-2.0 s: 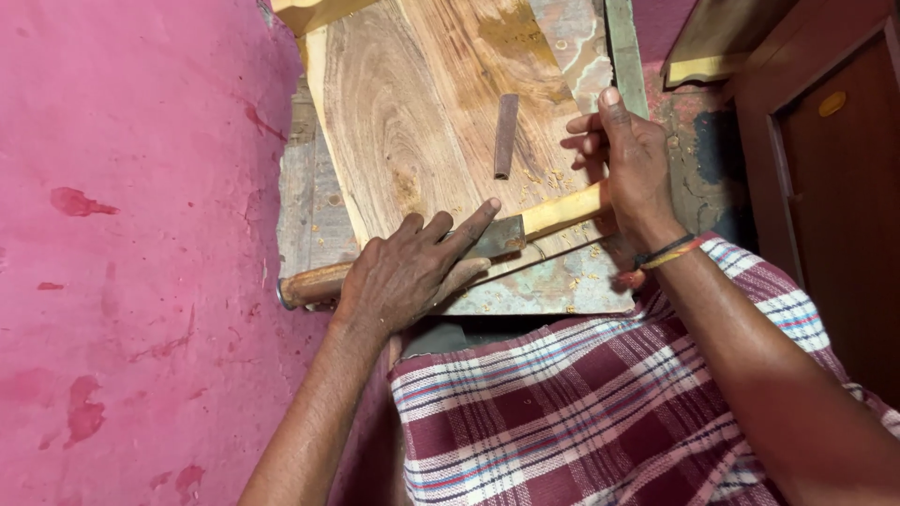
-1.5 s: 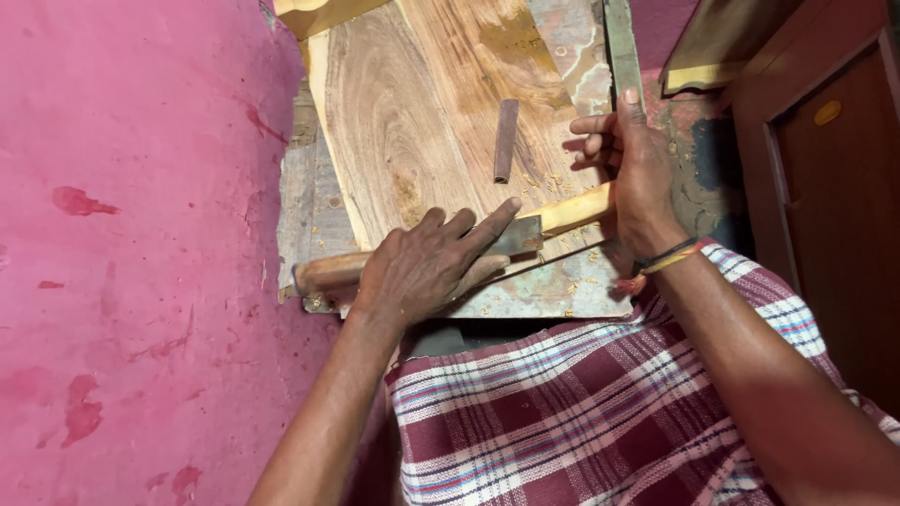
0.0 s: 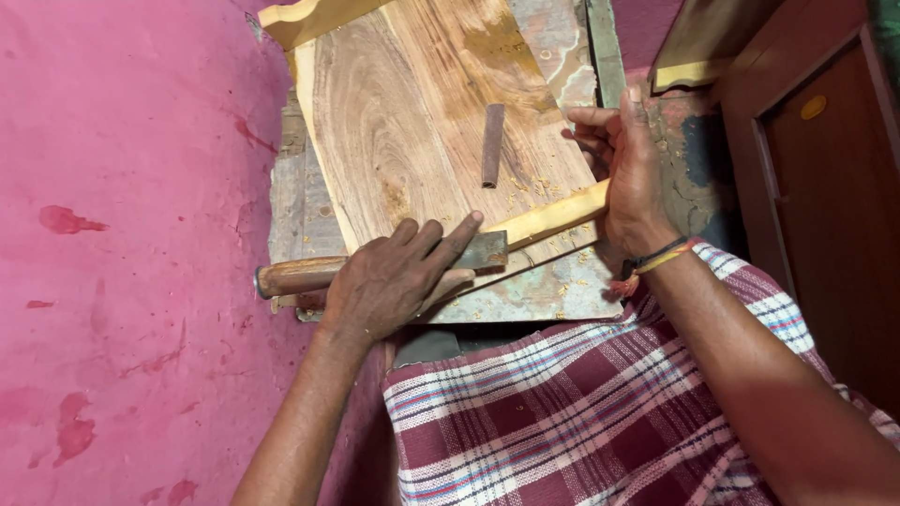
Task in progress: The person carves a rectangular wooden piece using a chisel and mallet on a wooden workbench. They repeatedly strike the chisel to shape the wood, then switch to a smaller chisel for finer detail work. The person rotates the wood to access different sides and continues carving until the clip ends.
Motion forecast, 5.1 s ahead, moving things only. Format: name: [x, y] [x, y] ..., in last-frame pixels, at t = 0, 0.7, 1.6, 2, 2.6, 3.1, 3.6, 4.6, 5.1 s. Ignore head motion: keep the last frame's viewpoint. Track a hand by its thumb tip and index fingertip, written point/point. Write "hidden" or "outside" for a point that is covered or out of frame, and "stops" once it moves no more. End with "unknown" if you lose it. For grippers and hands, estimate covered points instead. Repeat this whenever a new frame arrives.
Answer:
wide chisel with wooden handle: [382, 266] [409, 250] [396, 259] [424, 243] [400, 252] [403, 262] [387, 274] [415, 260] [372, 282]
left hand: [472, 282]/[474, 214] [497, 270]/[501, 210] [484, 278]/[485, 214] [515, 259]/[516, 200] [491, 266]/[489, 210] [496, 264]/[492, 210] [479, 269]/[476, 216] [509, 257]/[503, 205] [468, 272]/[462, 219]

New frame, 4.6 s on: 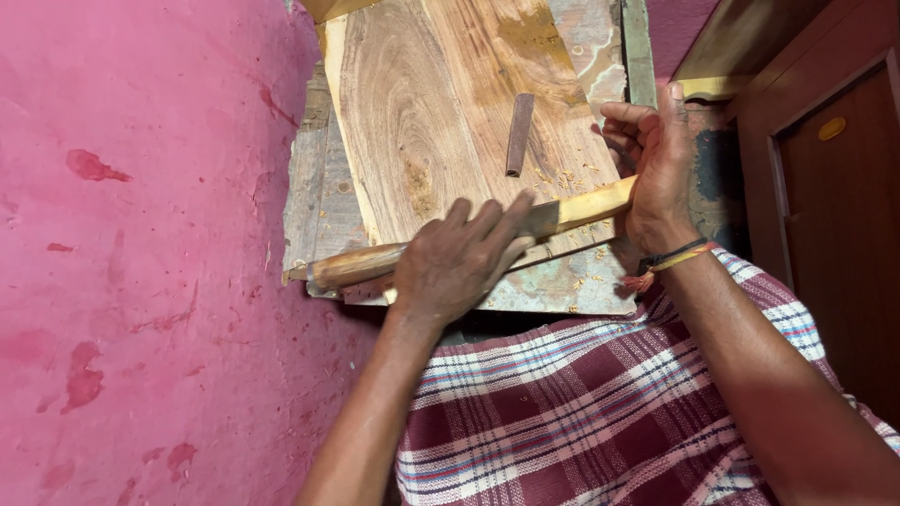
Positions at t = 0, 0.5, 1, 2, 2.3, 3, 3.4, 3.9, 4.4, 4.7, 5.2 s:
wide chisel with wooden handle: [435, 247] [391, 266] [393, 259] [441, 243] [411, 257] [421, 254] [451, 241] [400, 263] [465, 234] [400, 261] [407, 254]
left hand: [530, 251]/[528, 198] [489, 263]/[487, 209] [488, 261]/[488, 206] [538, 248]/[540, 197] [512, 258]/[511, 205] [516, 253]/[521, 199] [542, 244]/[549, 196] [495, 262]/[496, 209] [553, 238]/[566, 191] [501, 262]/[497, 207] [505, 259]/[495, 200]

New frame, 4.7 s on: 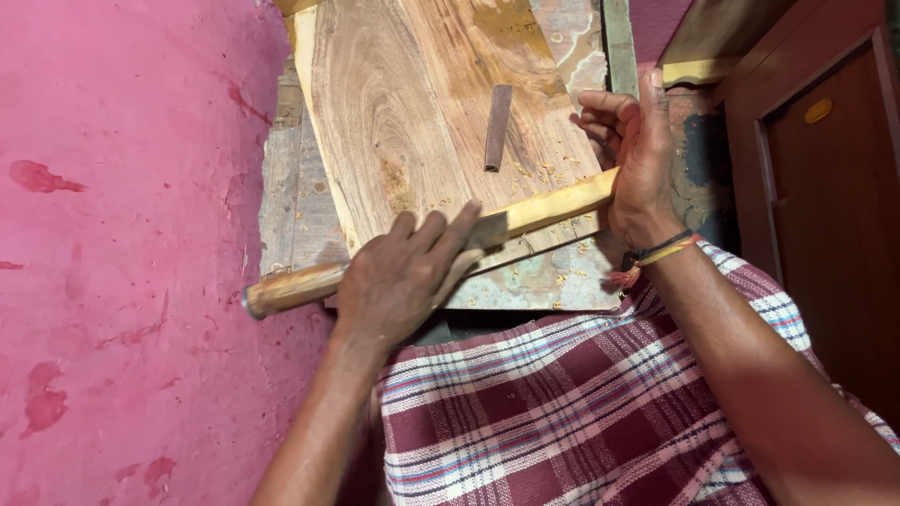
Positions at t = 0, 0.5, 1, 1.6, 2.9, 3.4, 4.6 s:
wide chisel with wooden handle: [375, 264] [383, 257] [401, 244] [398, 236] [363, 266] [367, 258] [384, 253]
left hand: [480, 262]/[474, 205] [484, 260]/[471, 199] [508, 249]/[493, 186] [502, 256]/[496, 191] [474, 267]/[463, 204] [477, 260]/[466, 202] [492, 256]/[480, 196]

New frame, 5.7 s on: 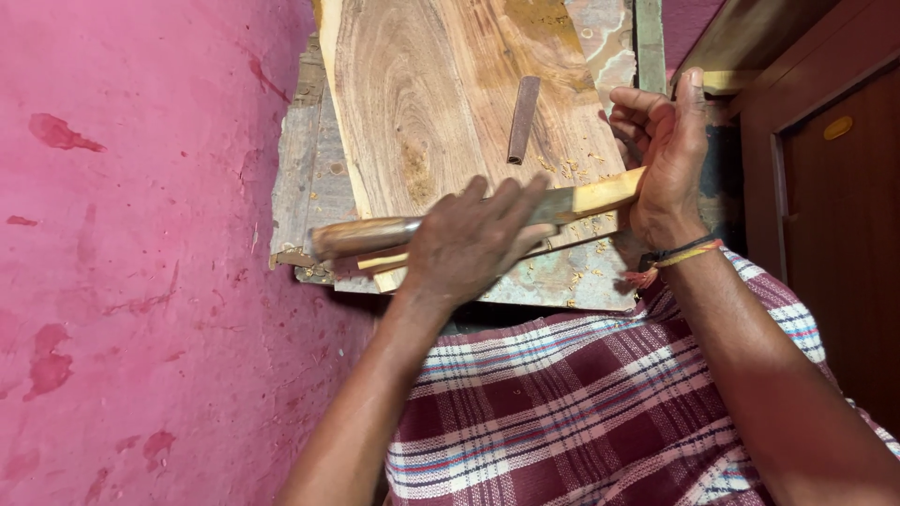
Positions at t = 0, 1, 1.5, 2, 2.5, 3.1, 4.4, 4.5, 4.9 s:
wide chisel with wooden handle: [443, 225] [448, 230] [401, 259] [421, 240] [390, 255] [470, 218] [416, 233] [417, 232] [438, 224]
left hand: [548, 238]/[540, 181] [551, 233]/[552, 184] [506, 245]/[502, 199] [526, 241]/[528, 191] [498, 247]/[497, 197] [559, 207]/[576, 170] [533, 238]/[525, 178] [533, 235]/[525, 177] [546, 233]/[538, 178]

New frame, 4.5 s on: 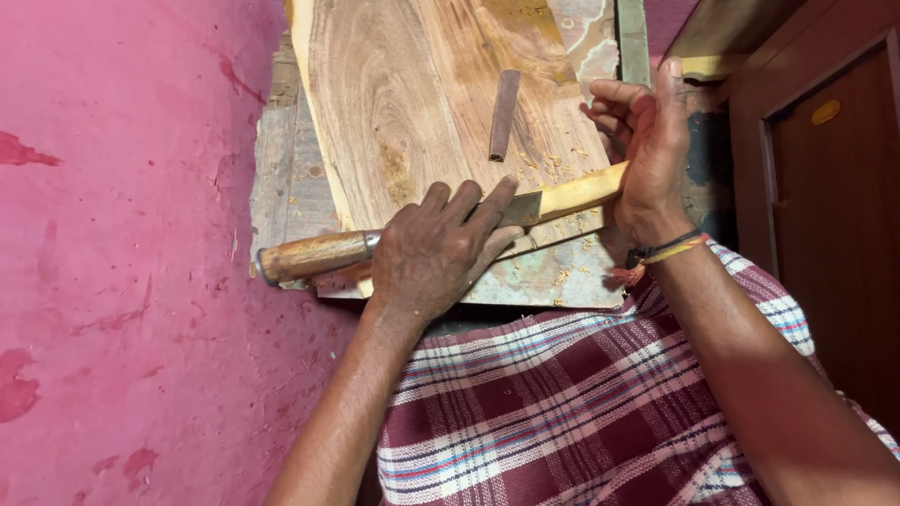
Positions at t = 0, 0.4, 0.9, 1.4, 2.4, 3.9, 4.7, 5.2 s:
wide chisel with wooden handle: [399, 239] [422, 230] [375, 242] [380, 232] [421, 204] [431, 276] [543, 196] [566, 181]
wooden board with two carved legs: [440, 101] [434, 105] [452, 97] [440, 100] [443, 102] [436, 117] [419, 109] [398, 98]
left hand: [518, 240]/[508, 181] [532, 237]/[522, 181] [499, 251]/[478, 184] [501, 254]/[485, 188] [549, 234]/[530, 171] [453, 135]/[432, 145] [390, 163]/[372, 142] [471, 247]/[456, 210]
right hand: [679, 76]/[595, 96] [683, 78]/[597, 98] [690, 73]/[600, 93] [687, 73]/[594, 96] [683, 76]/[596, 96] [632, 93]/[611, 96] [516, 211]/[483, 189] [547, 157]/[505, 154]

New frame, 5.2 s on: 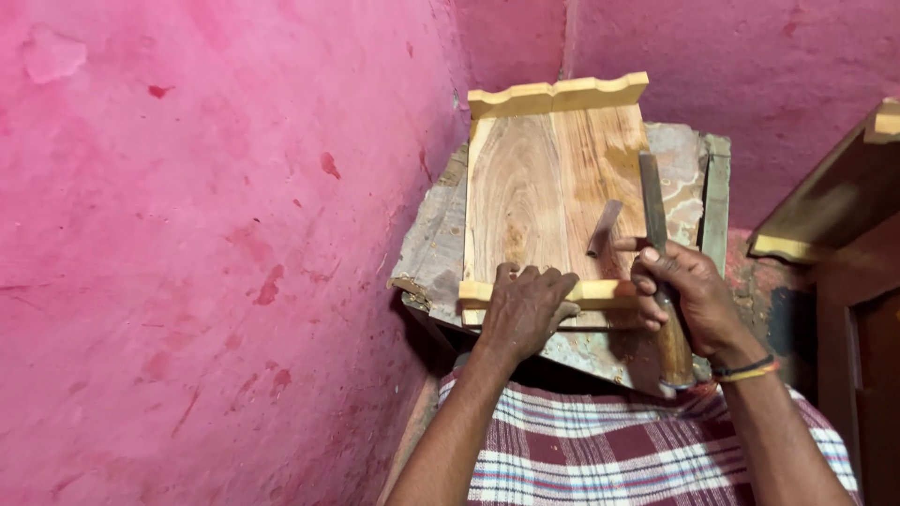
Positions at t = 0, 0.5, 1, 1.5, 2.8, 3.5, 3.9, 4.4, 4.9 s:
wide chisel with wooden handle: [662, 275] [660, 278] [669, 276] [644, 258] [706, 298] [701, 294] [700, 293] [685, 288] [689, 294]
wooden board with two carved legs: [554, 201] [556, 203] [557, 208] [543, 209] [538, 223] stops
left hand: [578, 311]/[572, 284] [566, 314]/[563, 283] [544, 308]/[544, 280] [559, 315]/[535, 272] [560, 319]/[518, 272] stops
right hand: [651, 255]/[620, 250] [666, 243]/[618, 243] [670, 249]/[636, 246] [630, 232]/[614, 207] [667, 314]/[646, 289] [662, 322]/[638, 286] [660, 318]/[637, 284] [650, 317]/[623, 285] [650, 321]/[628, 286]

